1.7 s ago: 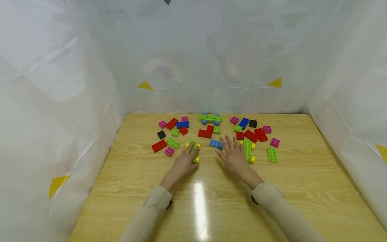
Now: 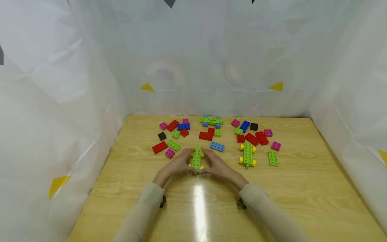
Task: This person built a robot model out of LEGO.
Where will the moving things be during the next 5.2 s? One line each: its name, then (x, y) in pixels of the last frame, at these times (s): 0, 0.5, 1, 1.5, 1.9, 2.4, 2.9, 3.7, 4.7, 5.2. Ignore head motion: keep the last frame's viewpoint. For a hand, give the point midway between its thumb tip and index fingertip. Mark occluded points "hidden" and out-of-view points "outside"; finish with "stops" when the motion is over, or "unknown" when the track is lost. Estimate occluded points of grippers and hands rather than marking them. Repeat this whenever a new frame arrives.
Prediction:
green LEGO car base with yellow wheels: (197, 159) (197, 163) (198, 165) (199, 168) stops
pink square LEGO brick: (170, 153) (170, 153) (170, 153) (170, 153) (170, 153) (170, 153) (169, 153) (172, 153) (197, 159) (198, 162)
left hand: (198, 160) (197, 162) (198, 164) (199, 166) (200, 167) (177, 155) (171, 151) (176, 153) (199, 160) (201, 162)
right hand: (201, 160) (201, 162) (203, 164) (204, 167) stops

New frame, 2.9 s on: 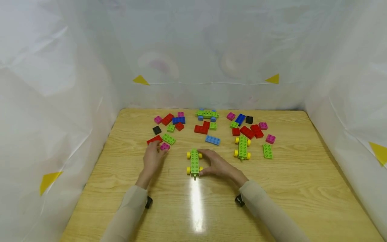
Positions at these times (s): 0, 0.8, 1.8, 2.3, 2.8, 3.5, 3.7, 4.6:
pink square LEGO brick: (164, 147) (167, 147) (192, 153) (194, 156) stops
left hand: (166, 145) (171, 147) (195, 154) (196, 156) stops

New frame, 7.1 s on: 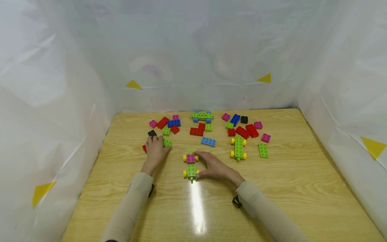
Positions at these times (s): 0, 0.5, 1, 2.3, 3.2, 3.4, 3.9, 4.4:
green rectangular LEGO plate: (166, 143) (166, 143) (168, 144) (181, 147) (190, 158) stops
left hand: (168, 143) (169, 143) (171, 143) (184, 146) (193, 159) stops

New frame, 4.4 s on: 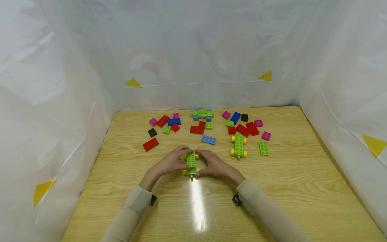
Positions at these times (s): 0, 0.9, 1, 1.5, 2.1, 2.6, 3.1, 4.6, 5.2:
left hand: (194, 160) (193, 160) (193, 160) (193, 160) (193, 161) (193, 160) (194, 161) (193, 157) (179, 138)

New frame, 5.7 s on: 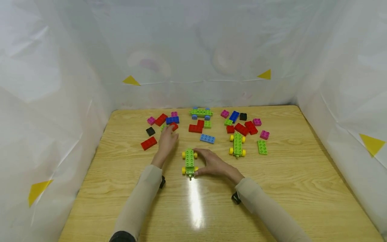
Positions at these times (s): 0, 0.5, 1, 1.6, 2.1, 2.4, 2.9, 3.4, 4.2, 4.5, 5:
red square LEGO brick: (174, 126) (175, 126) (176, 126) (176, 132) (175, 138) (175, 140) (174, 144) (173, 146) stops
left hand: (178, 129) (178, 124) (178, 125) (177, 131) (177, 136) (176, 139) (175, 144) (176, 148) (177, 151) stops

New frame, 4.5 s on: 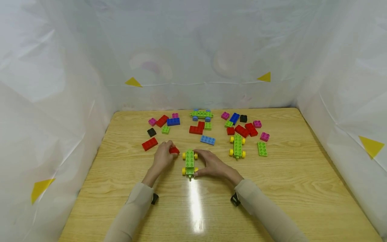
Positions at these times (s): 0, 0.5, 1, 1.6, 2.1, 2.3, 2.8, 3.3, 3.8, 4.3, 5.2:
red square LEGO brick: (174, 150) (174, 149) (173, 149) (173, 152) (173, 151) (173, 151) (175, 150) (177, 150) (184, 152) (185, 153) (190, 154)
left hand: (178, 152) (178, 151) (178, 151) (177, 153) (177, 153) (177, 152) (180, 151) (181, 150) (188, 153) (189, 153) (194, 155)

